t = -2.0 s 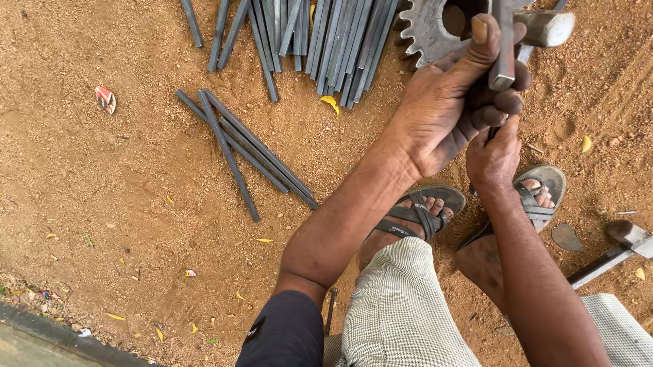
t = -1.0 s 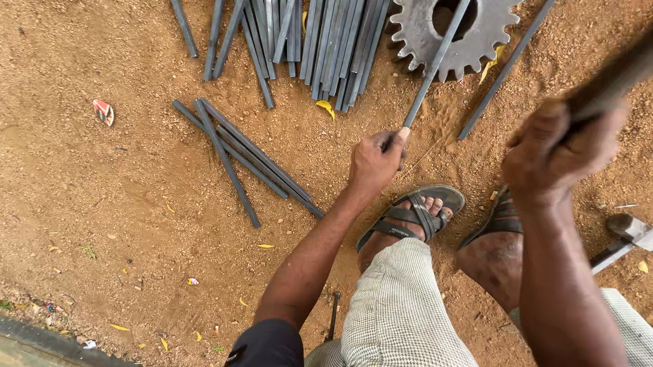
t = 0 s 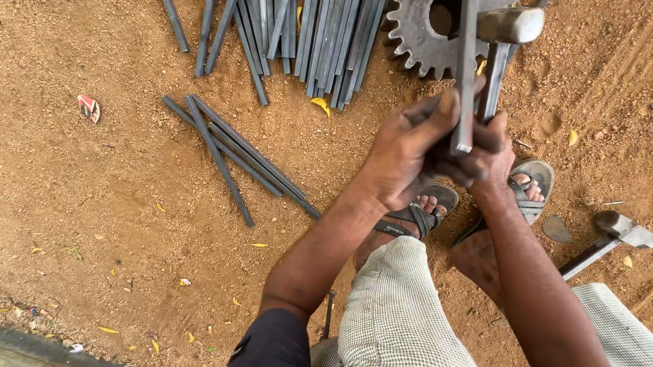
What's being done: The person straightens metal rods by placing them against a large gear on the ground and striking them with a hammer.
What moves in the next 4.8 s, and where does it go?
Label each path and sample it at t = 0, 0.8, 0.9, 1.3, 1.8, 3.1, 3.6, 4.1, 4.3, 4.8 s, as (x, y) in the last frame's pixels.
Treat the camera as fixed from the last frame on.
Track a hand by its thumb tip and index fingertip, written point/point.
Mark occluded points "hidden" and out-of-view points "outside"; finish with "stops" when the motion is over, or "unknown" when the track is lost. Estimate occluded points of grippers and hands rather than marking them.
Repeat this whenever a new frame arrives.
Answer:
metal-handled hammer: (498, 59) (502, 58) (502, 59) (505, 57) (499, 58) (597, 68) (503, 65) (497, 58) stops
square steel rod: (467, 61) (476, 48) (476, 48) (471, 49) (456, 69) (442, 54) (438, 82) (484, 60) (482, 56) (482, 54)
left hand: (443, 100)/(478, 91) (445, 64)/(490, 58) (444, 64)/(490, 58) (446, 67)/(497, 57) (439, 126)/(461, 129) (419, 117)/(419, 142) (412, 136)/(430, 142) (462, 86)/(502, 110) (456, 77)/(500, 101) (455, 74)/(499, 92)
right hand: (456, 130)/(478, 130) (460, 126)/(483, 102) (460, 127)/(482, 106) (457, 136)/(470, 122) (467, 120)/(479, 126) (513, 99)/(521, 93) (472, 126)/(486, 135) (467, 124)/(473, 118) (453, 129)/(468, 113) (455, 124)/(464, 111)

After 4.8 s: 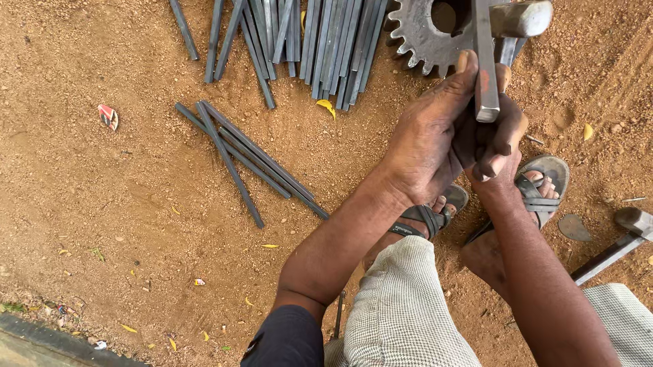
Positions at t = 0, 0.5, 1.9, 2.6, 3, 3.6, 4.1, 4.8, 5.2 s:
metal-handled hammer: (507, 51) (512, 50) (509, 53) (512, 52) (509, 53) (512, 54) (512, 54) (504, 45) (633, 108)
square steel rod: (484, 49) (486, 45) (466, 61) (452, 13) (453, 10) (445, 77) (465, 46) (440, 58) (441, 61)
left hand: (456, 71)/(504, 87) (454, 60)/(496, 110) (483, 89)/(491, 71) (450, 55)/(456, 45) outside/(467, 21) (437, 155)/(447, 133) (446, 73)/(475, 64) (427, 128)/(439, 140) (415, 129)/(427, 154)
right hand: (463, 121)/(472, 107) (472, 126)/(482, 102) (479, 119)/(492, 124) (482, 117)/(492, 125) (479, 117)/(488, 123) (482, 116)/(490, 123) (478, 117)/(494, 125) (478, 120)/(490, 133) (561, 103)/(547, 106)

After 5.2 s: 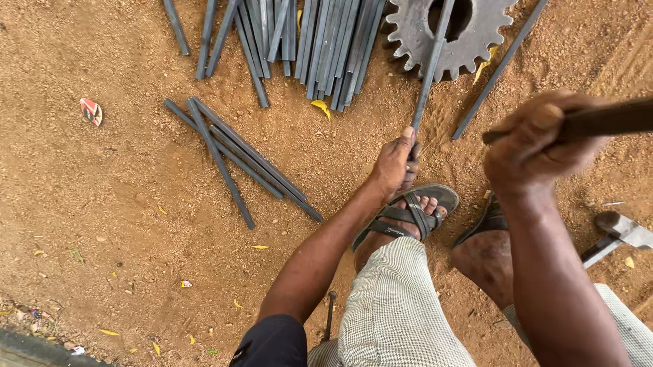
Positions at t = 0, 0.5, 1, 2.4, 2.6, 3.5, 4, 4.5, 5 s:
metal-handled hammer: (612, 117) (514, 57) (494, 59) (515, 48) (602, 101) (490, 64) (505, 48) (515, 33) (520, 36)
square steel rod: (433, 66) (437, 68) (464, 56) (447, 38) (446, 41) (456, 76) (484, 56) (483, 56) (492, 58)
left hand: (406, 132)/(417, 157) (413, 132)/(435, 148) (438, 63)/(481, 67) (432, 87)/(436, 106) (422, 85)/(434, 112) (424, 94)/(460, 120) (437, 44)/(497, 76) (470, 56)/(528, 53) (445, 47)/(521, 61)
right hand: (547, 111)/(533, 113) (485, 122)/(498, 133) (463, 133)/(484, 131) (476, 124)/(482, 140) (502, 119)/(507, 118) (467, 125)/(479, 136) (464, 134)/(480, 127) (463, 126)/(479, 119) (466, 128)/(480, 121)

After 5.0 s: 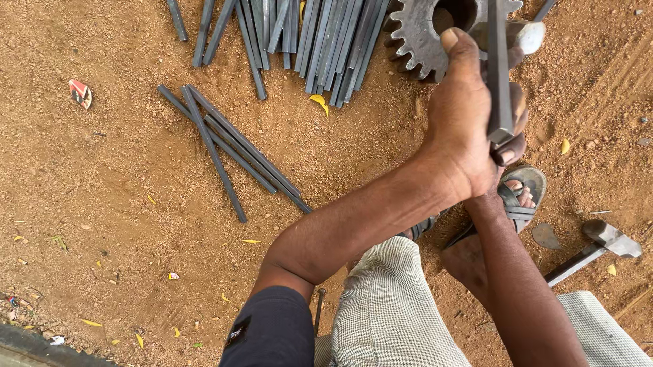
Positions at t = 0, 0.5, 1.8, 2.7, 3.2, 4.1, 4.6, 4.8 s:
metal-handled hammer: (520, 41) (521, 41) (507, 70) (528, 115) stops
square steel rod: (498, 56) (503, 53) (241, 123) stops
square steel rod: (545, 10) (545, 10) (545, 10) (476, 84) (477, 53) (492, 52) stops
left hand: (450, 44)/(524, 63) (448, 34)/(518, 54) (387, 146)/(382, 133) (437, 161)/(451, 159) (440, 89)/(477, 73) (461, 83)/(483, 99) (463, 87)/(474, 103) (465, 78)/(493, 95)
right hand: (463, 130)/(477, 124) (464, 130)/(476, 127) (483, 131)/(493, 140) (494, 159)/(500, 170) stops

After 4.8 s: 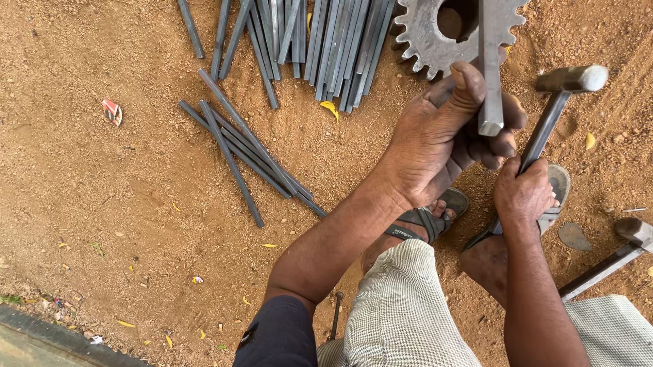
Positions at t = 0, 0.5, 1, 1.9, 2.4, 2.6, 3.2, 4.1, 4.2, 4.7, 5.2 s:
metal-handled hammer: (553, 108) (545, 99) (506, 46) (517, 40) (517, 35) (519, 35) (526, 31) (515, 54) (517, 54) (518, 53) (510, 58)
square steel rod: (490, 56) (457, 40) (456, 39) (499, 55) (497, 52) (498, 52) (508, 55) (491, 55) (490, 55) (488, 52) (460, 56)
left hand: (469, 81)/(500, 97) (439, 94)/(442, 99) (439, 96)/(444, 100) (468, 68)/(520, 56) (465, 62)/(519, 48) (464, 62)/(519, 46) (486, 81)/(521, 74) (459, 78)/(504, 76) (458, 78)/(502, 72) (463, 79)/(508, 66) (422, 133)/(412, 125)
right hand: (515, 158)/(523, 170) (506, 152)/(510, 174) (478, 108)/(490, 117) (473, 126)/(484, 129) (475, 124)/(487, 126) (476, 123)/(487, 126) (480, 124)/(491, 126) (479, 124)/(490, 125) (478, 123)/(489, 124) (478, 118)/(489, 118) (483, 120)/(493, 129)

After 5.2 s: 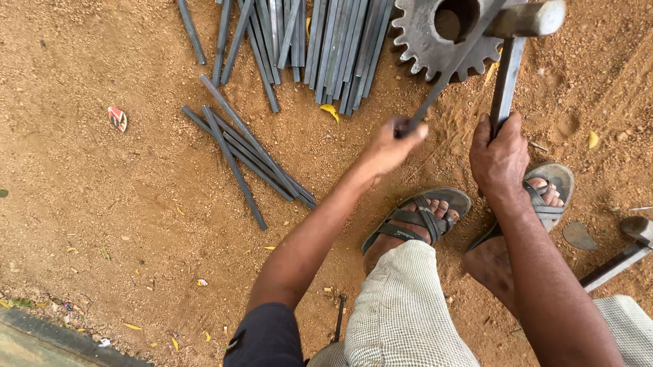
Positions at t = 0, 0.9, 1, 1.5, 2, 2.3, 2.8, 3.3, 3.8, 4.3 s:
metal-handled hammer: (510, 57) (514, 57) (514, 59) (515, 55) (515, 55) (510, 54) (588, 73) (518, 55) stops
square steel rod: (459, 56) (427, 84) (440, 89) (461, 58) (464, 61) (445, 64) (446, 58) (448, 76) (474, 61) (478, 58)
left hand: (423, 133)/(413, 126) (445, 92)/(455, 93) (453, 107)/(472, 101) (446, 70)/(496, 55) (444, 74)/(488, 61) (432, 138)/(442, 148) (426, 129)/(435, 152) (435, 131)/(454, 137) (447, 65)/(501, 62) (447, 60)/(501, 56)
right hand: (484, 119)/(495, 129) (488, 121)/(497, 129) (488, 120)/(503, 129) (478, 125)/(500, 119) (470, 131)/(481, 125) (483, 119)/(492, 132) (495, 93)/(504, 99) (495, 120)/(506, 129) (479, 154)/(506, 126) (482, 139)/(502, 124)

